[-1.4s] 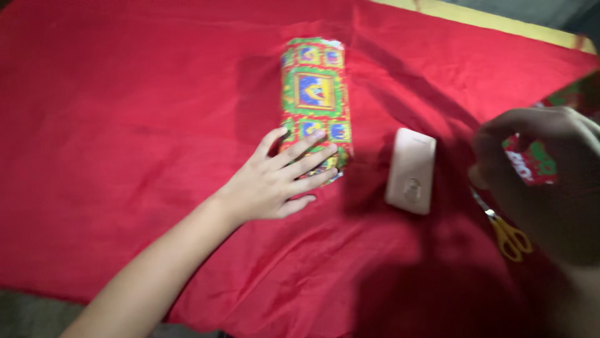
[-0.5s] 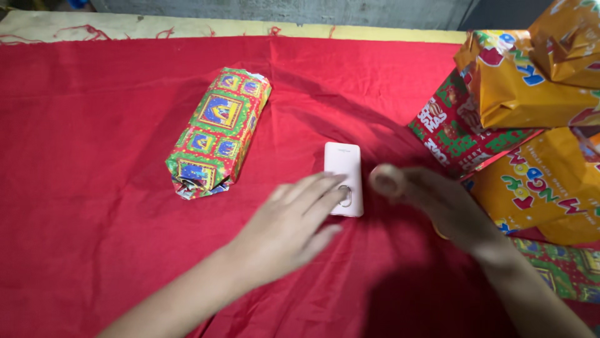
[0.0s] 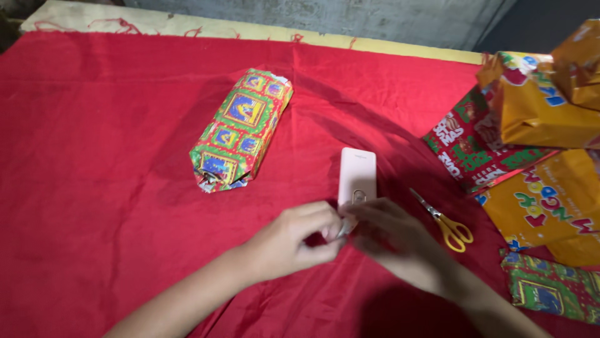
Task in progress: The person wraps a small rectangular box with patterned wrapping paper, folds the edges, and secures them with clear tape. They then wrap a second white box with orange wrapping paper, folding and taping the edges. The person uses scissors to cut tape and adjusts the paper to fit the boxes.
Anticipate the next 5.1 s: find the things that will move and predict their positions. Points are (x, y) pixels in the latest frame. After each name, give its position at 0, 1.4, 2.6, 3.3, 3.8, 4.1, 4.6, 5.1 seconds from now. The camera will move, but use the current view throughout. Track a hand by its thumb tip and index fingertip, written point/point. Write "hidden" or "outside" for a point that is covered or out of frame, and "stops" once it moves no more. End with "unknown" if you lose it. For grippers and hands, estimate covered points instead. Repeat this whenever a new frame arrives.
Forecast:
roll of clear tape: (345, 226) (342, 238) (332, 237) stops
left hand: (340, 245)/(329, 235) (323, 256)/(325, 240) (326, 251)/(327, 238) (326, 248)/(326, 235) (326, 248)/(332, 235) stops
right hand: (362, 243)/(351, 216) (345, 245)/(341, 236) (346, 243)/(341, 228) stops

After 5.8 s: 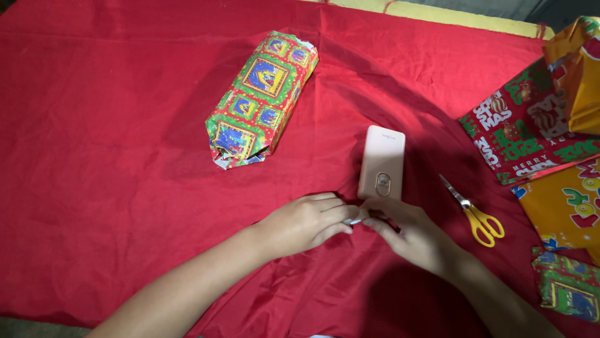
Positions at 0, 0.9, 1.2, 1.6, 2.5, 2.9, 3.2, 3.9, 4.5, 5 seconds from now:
roll of clear tape: (356, 217) (356, 227) (356, 234) (388, 195) (436, 182) (428, 184) (423, 183) (423, 179) (434, 182) (434, 182)
yellow-handled scissors: (472, 212) (472, 212) (472, 212) (472, 212) (472, 212) (472, 212) (472, 212) (472, 212) (493, 220) (474, 258)
left hand: (349, 234)/(354, 216) (338, 233)/(345, 229) (340, 240)/(341, 227) (334, 217)/(334, 209) (395, 172)/(393, 170) (396, 180)/(391, 174) (392, 180)/(380, 148) (436, 187)/(425, 176) (439, 187)/(416, 176) (425, 184)/(420, 176)
right hand: (368, 223)/(365, 209) (371, 226)/(368, 213) (369, 230)/(361, 221) (407, 201)/(393, 197) (447, 185)/(447, 187) (431, 186)/(439, 189) (427, 187)/(436, 196) (436, 183)/(440, 175) (481, 241)/(495, 241) (462, 291)/(479, 300)

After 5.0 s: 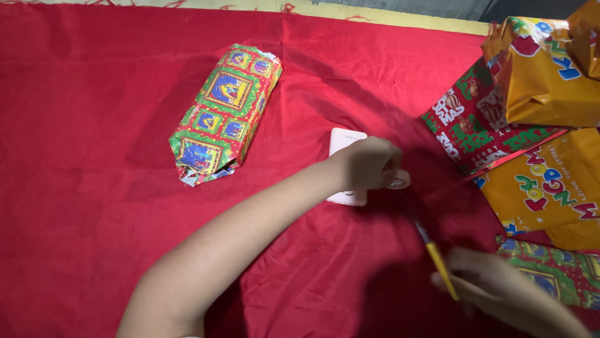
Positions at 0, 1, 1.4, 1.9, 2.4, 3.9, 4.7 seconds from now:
roll of clear tape: (398, 179) (398, 179) (402, 177) (415, 158) (402, 152) (370, 188) (399, 174)
yellow-handled scissors: (432, 250) (392, 227) (386, 216) (391, 218) (392, 213) hidden (433, 231)
left hand: (390, 181)/(385, 174) (399, 178)/(386, 173) (394, 172)/(391, 170) (408, 162)/(403, 152) (400, 156)/(396, 148) (366, 183)/(366, 176) (361, 168)/(362, 140)
right hand: (434, 281)/(452, 288) (400, 242)/(404, 261) (389, 231)/(393, 247) (395, 235)/(402, 251) (405, 226)/(400, 250) (385, 208)/(384, 171) (414, 192)/(406, 171)

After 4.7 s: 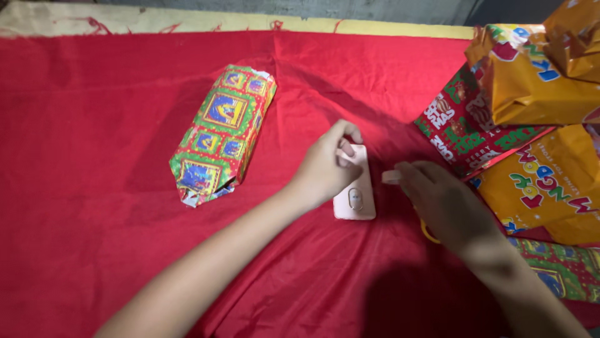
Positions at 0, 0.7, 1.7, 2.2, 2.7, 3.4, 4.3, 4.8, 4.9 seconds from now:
roll of clear tape: (393, 177) (389, 175) (396, 176) (398, 170) (396, 168) (403, 164) (402, 174) (387, 183) (390, 180)
yellow-handled scissors: (427, 231) (427, 231) (422, 211) (440, 214) (420, 227) (401, 215) (427, 206) stops
left hand: (356, 173)/(355, 146) (358, 172)/(363, 144) (396, 176)/(377, 174) (406, 172)/(382, 168) (396, 174)/(379, 170) (401, 167)/(385, 166) (397, 179)/(390, 176) (384, 191)/(377, 183) (379, 177)/(379, 180)
right hand: (408, 193)/(399, 173) (413, 187)/(394, 161) (425, 227)/(440, 232) (448, 240)/(470, 247) (440, 244)/(437, 263) (415, 229)/(416, 247) (416, 193)/(417, 166) (400, 192)/(395, 181) (402, 189)/(396, 177)

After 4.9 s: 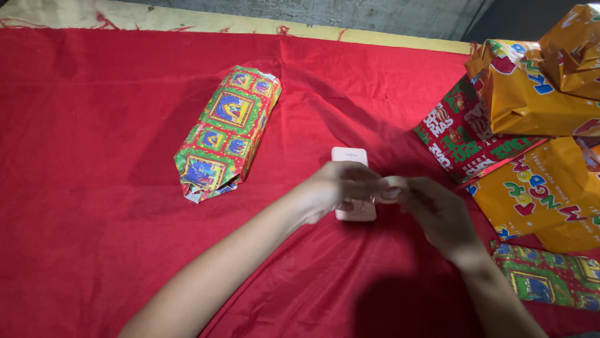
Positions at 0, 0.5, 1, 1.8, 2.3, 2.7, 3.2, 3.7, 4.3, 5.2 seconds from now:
roll of clear tape: (391, 189) (392, 192) (395, 174) (390, 177) (389, 179) (387, 181) (387, 176) stops
yellow-handled scissors: (428, 215) (428, 215) (428, 215) hidden hidden hidden (408, 218) (413, 218) (430, 223) (397, 217)
left hand: (381, 185)/(380, 188) (370, 195)/(374, 167) (357, 164)/(358, 147) (366, 172)/(366, 142) (351, 179)/(337, 139) (366, 173)/(373, 158) (380, 177)/(373, 180) (389, 173)/(380, 171) (391, 170)/(379, 168) (387, 174)/(382, 169)
right hand: (403, 197)/(397, 185) (407, 200)/(406, 185) (416, 189)/(405, 163) (408, 189)/(402, 167) (406, 191)/(399, 168) (402, 189)/(397, 178) (421, 217)/(435, 226) (425, 232)/(444, 216) (444, 245)/(452, 238) (408, 228)/(412, 238)

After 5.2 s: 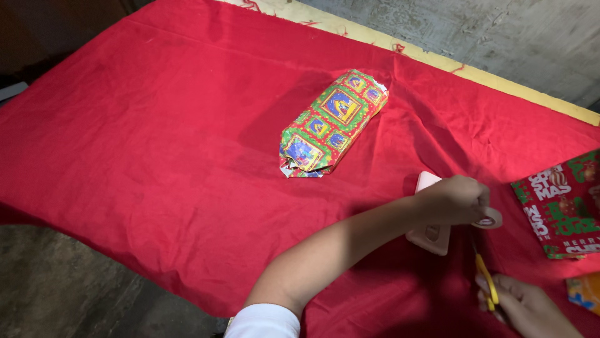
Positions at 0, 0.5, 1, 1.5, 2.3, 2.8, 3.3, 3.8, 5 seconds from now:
roll of clear tape: (487, 219) (487, 218) (507, 215) (506, 203) (506, 217) (499, 214) (484, 216) (492, 219) (496, 208)
yellow-handled scissors: (480, 264) (476, 255) (471, 260) (502, 261) (541, 272) (541, 272) (541, 272) (541, 272) (538, 277)
left hand: (484, 217)/(479, 209) (481, 216)/(478, 210) (501, 212)/(499, 205) (500, 203)/(499, 192) (497, 213)/(504, 209) (473, 208)/(492, 198) (460, 201)/(463, 184) (451, 197)/(471, 191) (478, 205)/(484, 201)
right hand: (481, 280)/(480, 293) (483, 273)/(476, 282) (479, 282)/(470, 282) (500, 285)/(493, 288) (512, 226)/(520, 203) (503, 224)/(493, 215) (501, 238)/(487, 200) (501, 223)/(500, 200) (523, 300)/(541, 311)

